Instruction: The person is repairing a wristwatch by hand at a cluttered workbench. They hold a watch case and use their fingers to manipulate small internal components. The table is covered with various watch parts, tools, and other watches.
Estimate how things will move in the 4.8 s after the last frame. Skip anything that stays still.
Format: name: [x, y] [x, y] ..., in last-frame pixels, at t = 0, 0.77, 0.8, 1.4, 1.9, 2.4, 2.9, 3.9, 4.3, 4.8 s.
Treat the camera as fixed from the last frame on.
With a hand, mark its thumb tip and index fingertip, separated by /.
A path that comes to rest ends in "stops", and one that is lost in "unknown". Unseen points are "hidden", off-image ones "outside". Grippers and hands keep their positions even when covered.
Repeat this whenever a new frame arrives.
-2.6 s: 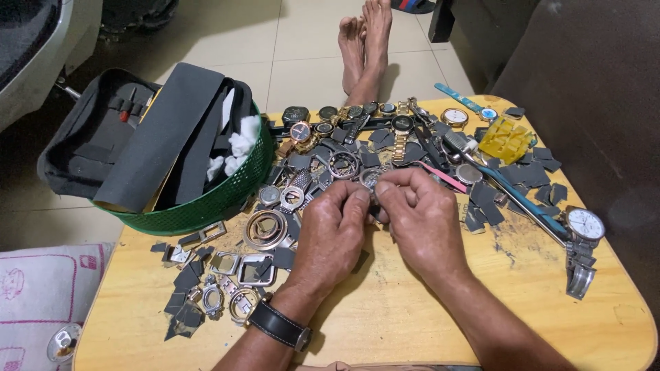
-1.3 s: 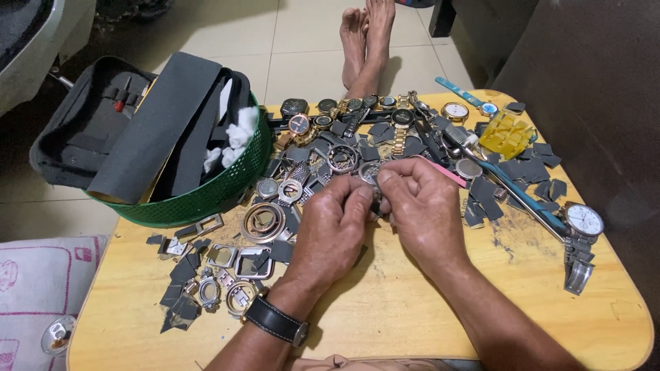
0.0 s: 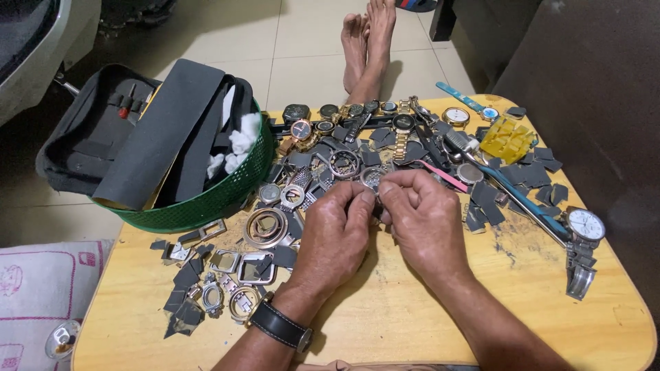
right hand: [387, 188]/[383, 183] [387, 190]/[382, 184] [386, 192]/[382, 185] [398, 178]/[395, 171] [387, 184]/[382, 177] [384, 188]/[379, 182] [387, 183]/[385, 179] [383, 188]/[380, 181] [386, 183]/[379, 178] [387, 182]/[380, 177]

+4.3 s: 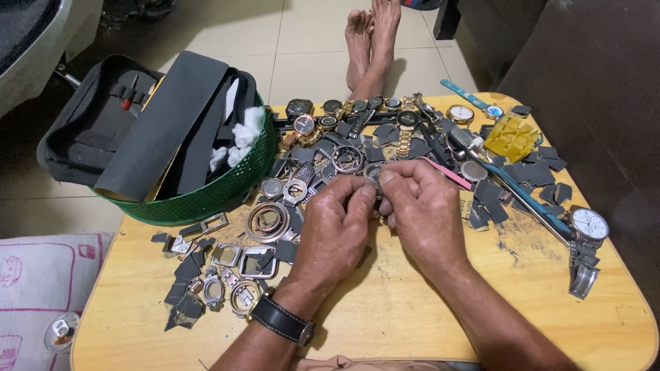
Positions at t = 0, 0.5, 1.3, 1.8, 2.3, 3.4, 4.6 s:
left hand: [364, 190]/[380, 197] [365, 192]/[381, 198] [368, 190]/[382, 199] [367, 190]/[382, 199] [368, 192]/[382, 201] [378, 193]/[385, 204] [368, 188]/[384, 195]
right hand: [390, 178]/[382, 173] [391, 178]/[384, 173] [388, 180]/[381, 176] [389, 181]/[384, 175] [389, 177]/[384, 173] [391, 180]/[387, 174] [399, 173]/[395, 167]

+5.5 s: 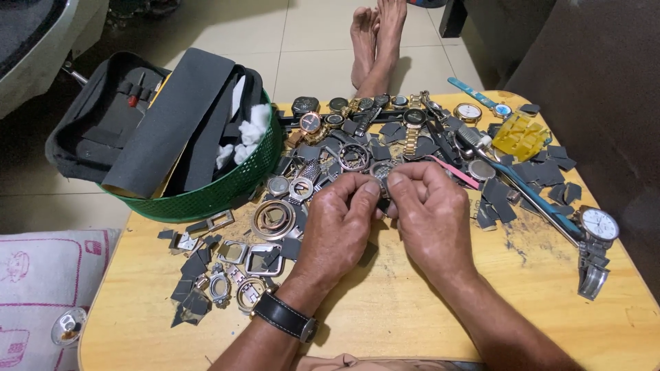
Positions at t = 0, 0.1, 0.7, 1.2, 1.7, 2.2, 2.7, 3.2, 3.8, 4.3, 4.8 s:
right hand: [397, 176]/[391, 172] [402, 174]/[396, 169] [398, 177]/[394, 173] [394, 179]/[390, 176] [393, 180]/[389, 177] [395, 175]/[388, 172] [394, 172]/[389, 168] [398, 174]/[392, 170] [398, 175]/[391, 169] [398, 172]/[395, 165] [395, 177]/[378, 181]

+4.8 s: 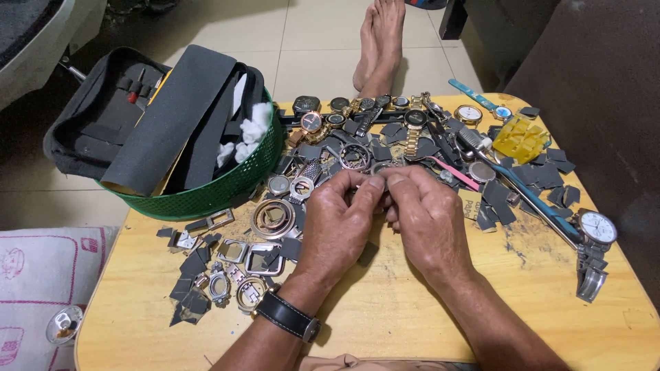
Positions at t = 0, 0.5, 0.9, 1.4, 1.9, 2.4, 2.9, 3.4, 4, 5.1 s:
left hand: [379, 181]/[384, 193] [364, 175]/[380, 195] [383, 194]/[389, 196] [381, 196]/[386, 194] [374, 191]/[383, 200] stops
right hand: [396, 176]/[379, 179] [381, 188]/[373, 177] [401, 178]/[390, 182] [399, 187]/[398, 177] [394, 189]/[393, 179] [397, 185]/[397, 176] [401, 186]/[397, 177] [400, 189]/[395, 178] stops

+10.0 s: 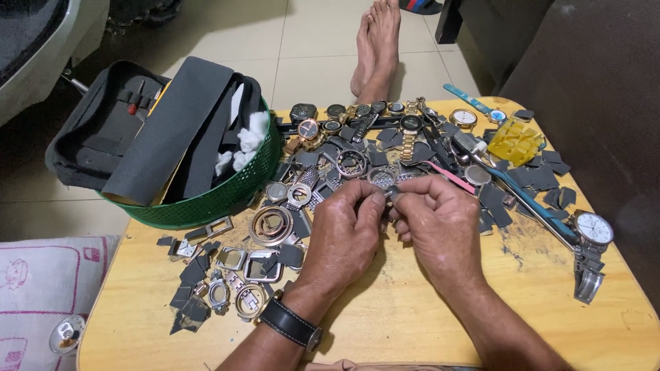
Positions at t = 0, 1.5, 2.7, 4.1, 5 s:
right hand: [404, 201]/[400, 189] [399, 199]/[395, 186] [402, 198]/[397, 186] [398, 184]/[385, 191] [406, 182]/[400, 176]

